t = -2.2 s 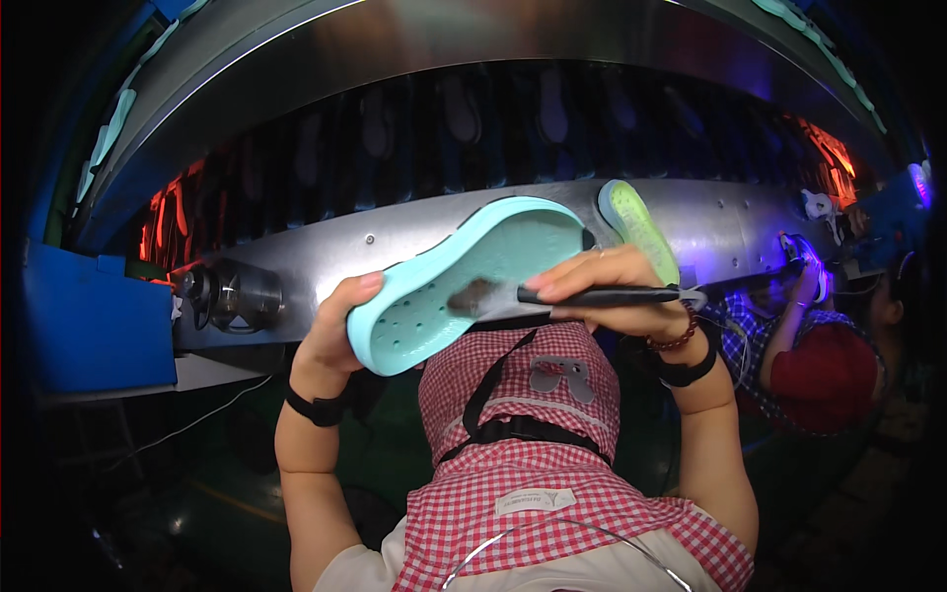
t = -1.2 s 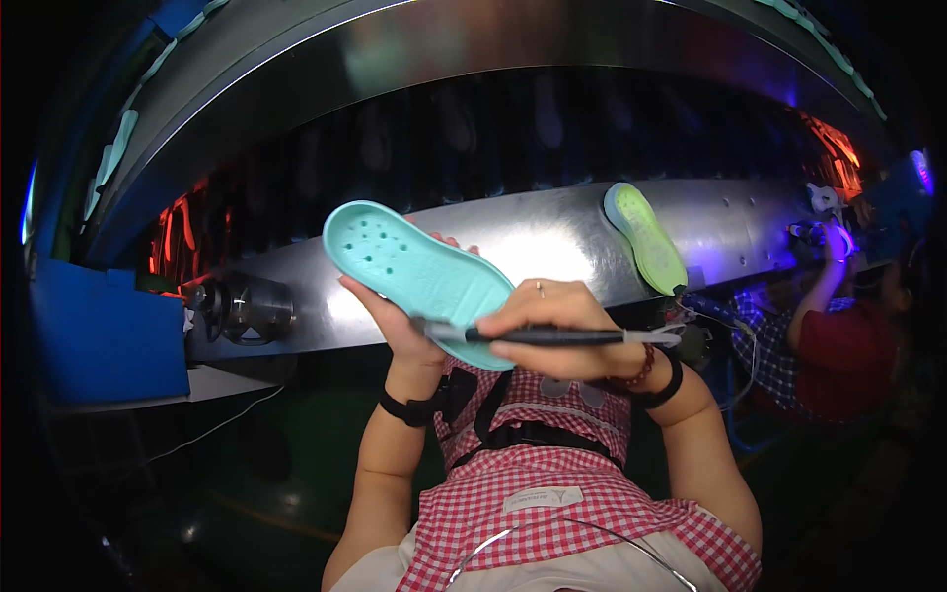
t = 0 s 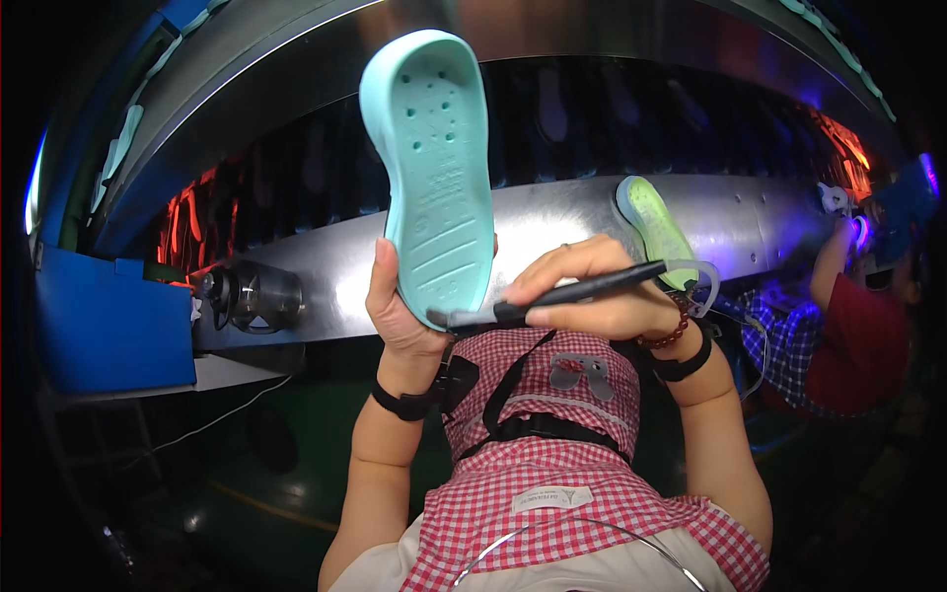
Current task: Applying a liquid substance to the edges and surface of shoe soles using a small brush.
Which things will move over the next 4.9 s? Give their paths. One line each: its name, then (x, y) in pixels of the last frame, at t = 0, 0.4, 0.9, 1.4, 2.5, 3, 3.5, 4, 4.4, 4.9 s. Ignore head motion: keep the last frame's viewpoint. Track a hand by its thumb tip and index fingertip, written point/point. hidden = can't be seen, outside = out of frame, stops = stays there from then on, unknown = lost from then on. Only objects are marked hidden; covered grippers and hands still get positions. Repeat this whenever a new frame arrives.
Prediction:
black-handled glue brush: (545, 297) (557, 313) (595, 324) (588, 228) (601, 228) (616, 226) (629, 248) (665, 252) (570, 259) (544, 295)
turquoise shoe sole: (435, 181) (490, 201) (505, 280) (500, 257) (143, 103) stops
turquoise shoe sole: hidden hidden hidden outside outside outside outside (359, 162) (518, 281) (490, 268)
left hand: (361, 240)/(432, 192) (399, 218)/(468, 201) (458, 263)/(487, 272) (452, 259)/(501, 259) outside outside outside (321, 266)/(384, 201) (443, 259)/(525, 241) (430, 259)/(480, 232)
right hand: (535, 316)/(517, 298) (547, 332)/(531, 315) (584, 337)/(557, 332) (577, 232)/(564, 220) (610, 226)/(597, 217) (625, 226)/(613, 217) (633, 254)/(624, 235) (663, 257)/(663, 235) (567, 263)/(555, 250) (514, 299)/(505, 278)

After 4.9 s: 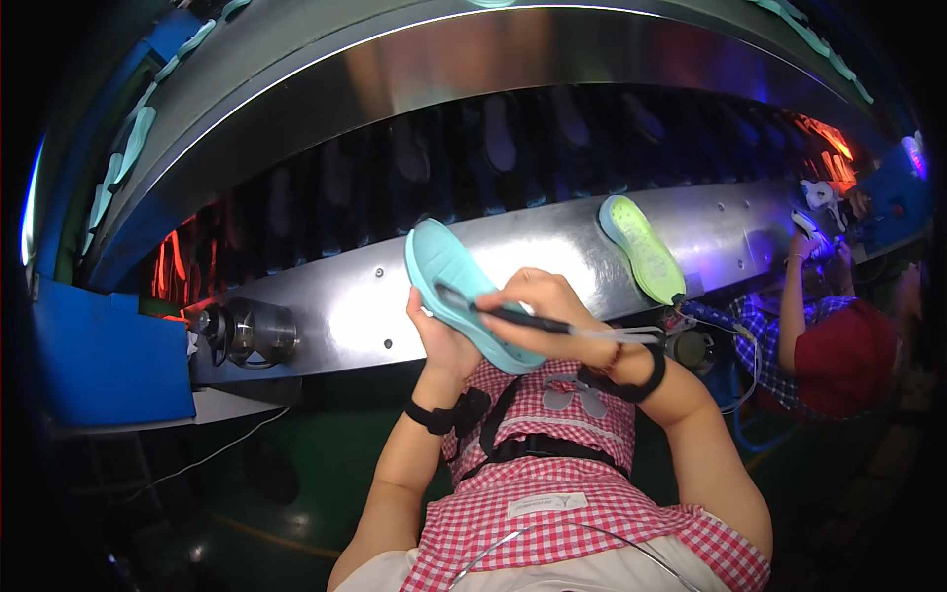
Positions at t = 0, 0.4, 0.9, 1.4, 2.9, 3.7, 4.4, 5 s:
black-handled glue brush: (521, 318) (529, 285) (543, 292) (570, 324) (592, 346) (524, 320) (539, 355) (530, 357)
turquoise shoe sole: (471, 296) (492, 308) (435, 277) (395, 271) (509, 316) (460, 313) (404, 298) (414, 262)
left hand: (411, 289)/(459, 261) (416, 281)/(484, 253) (355, 292)/(418, 237) (304, 299)/(363, 217) (455, 304)/(489, 295) (389, 287)/(462, 260) (308, 310)/(382, 234) (362, 294)/(418, 244)
right hand: (491, 323)/(482, 303) (514, 306)/(503, 283) (528, 312)/(516, 287) (559, 344)/(545, 321) (595, 362)/(573, 357) (513, 330)/(504, 313) (528, 371)/(512, 354) (521, 365)/(509, 350)

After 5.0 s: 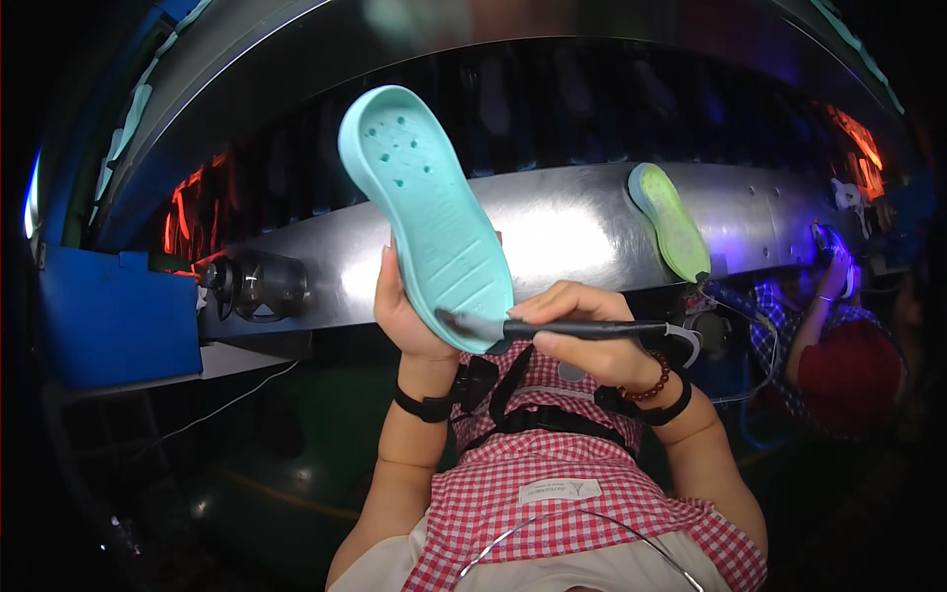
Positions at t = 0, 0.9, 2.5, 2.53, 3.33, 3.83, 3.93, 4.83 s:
black-handled glue brush: (550, 329) (566, 296) (612, 210) (617, 193) (628, 244) (638, 253) (648, 246) (551, 227)
turquoise shoe sole: (431, 219) (445, 169) (517, 253) (513, 257) (139, 117) stops
turquoise shoe sole: hidden hidden outside outside outside (307, 10) (319, 30) (524, 278)
left hand: (374, 252)/(436, 200) (367, 233)/(439, 182) (472, 253)/(512, 243) (474, 255)/(512, 245) (193, 24)/(204, 19) (235, 33)/(249, 17) (241, 106)/(261, 72) (457, 253)/(521, 234)
right hand: (540, 337)/(529, 320) (544, 328)/(527, 307) (604, 210)/(589, 201) (602, 204)/(591, 192) (639, 241)/(625, 229) (638, 259)/(635, 238) (647, 254)/(644, 233) (534, 237)/(529, 220)

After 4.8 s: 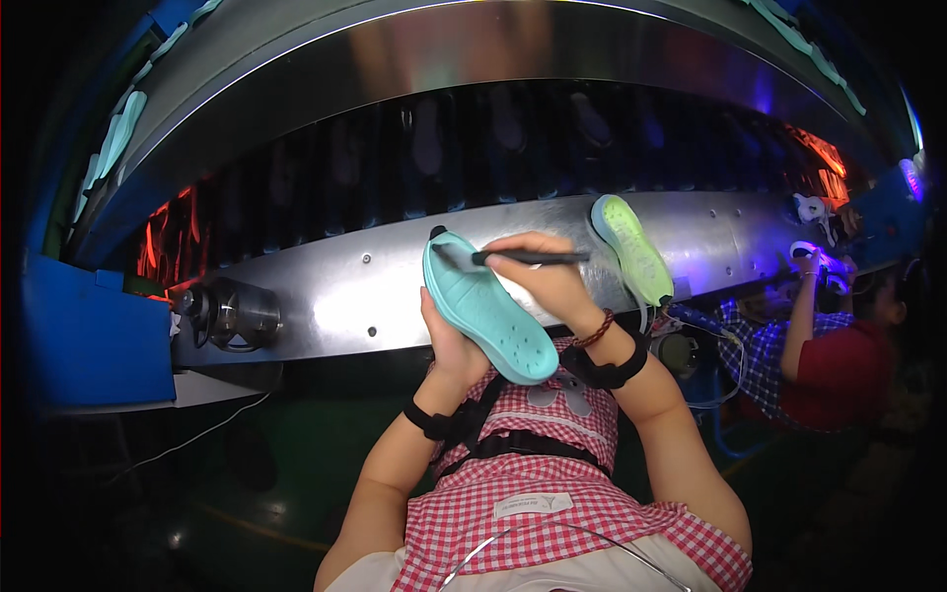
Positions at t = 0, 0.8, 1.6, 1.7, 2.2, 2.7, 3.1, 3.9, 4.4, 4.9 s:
black-handled glue brush: (512, 258) (527, 283) (528, 310) (525, 311) (569, 336) (583, 336) (578, 331) (524, 353) (540, 308) (559, 323)
turquoise shoe sole: (487, 308) (457, 294) (405, 232) (423, 226) (505, 278) (472, 314) (420, 297) (418, 291) (410, 270) (402, 266)
left hand: (422, 284)/(483, 266) (380, 273)/(448, 245) (346, 282)/(414, 226) (365, 286)/(431, 232) (437, 273)/(488, 276) (400, 298)/(451, 305) (338, 269)/(399, 255) (332, 282)/(414, 232) (317, 258)/(401, 214) (301, 262)/(391, 208)
right hand: (495, 268)/(490, 251) (511, 298)/(499, 280) (529, 320)/(516, 301) (525, 319)/(512, 300) (561, 365)/(539, 343) (576, 364)/(558, 348) (571, 354)/(558, 329) (497, 372)/(484, 353) (521, 328)/(509, 305) (546, 343)/(531, 326)

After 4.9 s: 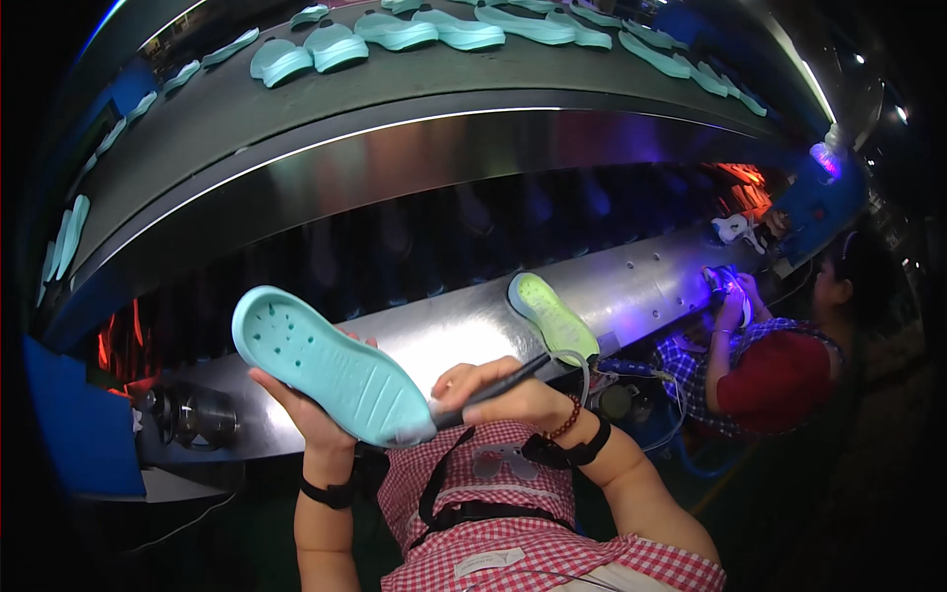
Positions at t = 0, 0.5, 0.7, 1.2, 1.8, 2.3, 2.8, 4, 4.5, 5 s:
black-handled glue brush: (473, 401) (452, 398) (450, 407) (458, 419) (491, 397) (510, 301) (522, 350) (509, 348) (532, 341) (553, 352)
turquoise shoe sole: (333, 369) (352, 327) (344, 322) (384, 313) (431, 373) (416, 358) (104, 196) (96, 205) stops
turquoise shoe sole: (281, 61) (281, 61) (281, 61) (281, 61) (281, 61) (281, 61) (281, 61) (281, 57) (375, 67) (378, 376)
left hand: (250, 370)/(318, 319) (301, 373)/(351, 324) (294, 369)/(346, 324) (312, 339)/(369, 318) (383, 363)/(409, 365) (378, 360)/(417, 351) (81, 246)/(106, 211) (275, 88)/(257, 82) (358, 95)/(335, 103) (328, 375)/(403, 350)
right hand: (465, 420)/(449, 407) (449, 409)/(433, 393) (441, 422)/(423, 405) (465, 447)/(444, 427) (498, 410)/(469, 409) (491, 314)/(485, 302) (527, 349)/(520, 338) (510, 349)/(502, 343) (535, 344)/(526, 334) (557, 362)/(555, 338)

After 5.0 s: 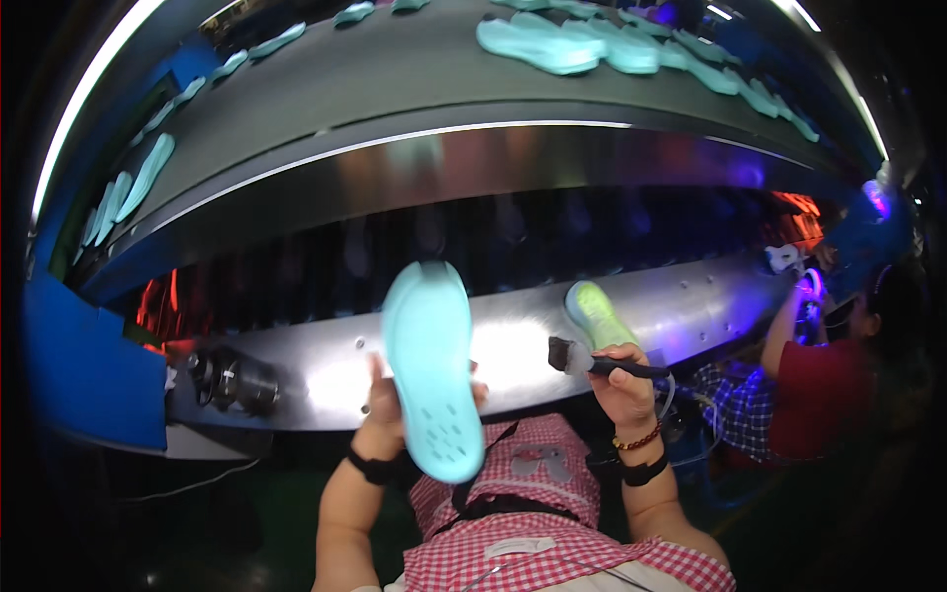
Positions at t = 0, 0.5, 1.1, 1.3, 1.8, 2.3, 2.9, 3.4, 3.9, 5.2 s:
black-handled glue brush: (607, 364) (507, 354) (524, 392) (512, 385) (527, 381) (544, 375) (530, 381) (522, 377) (550, 404) (553, 396)
turquoise shoe sole: (432, 370) (468, 393) (447, 379) (461, 377) (426, 349) (403, 348) (420, 347) (428, 312) (492, 321) (436, 366)
left hand: (381, 364)/(459, 346) (402, 363)/(470, 348) (381, 350)/(444, 330) (390, 344)/(454, 321) (340, 349)/(403, 304) (309, 350)/(384, 289) (329, 341)/(395, 291) (376, 350)/(429, 304) (426, 331)/(472, 326) (372, 330)/(447, 321)
right hand: (610, 374)/(610, 350) (504, 357)/(495, 346) (510, 402)/(499, 389) (495, 409)/(483, 390) (513, 407)/(504, 390) (528, 401)/(517, 383) (518, 405)/(506, 388) (517, 384)/(506, 371) (535, 420)/(519, 402) (544, 411)/(536, 390)

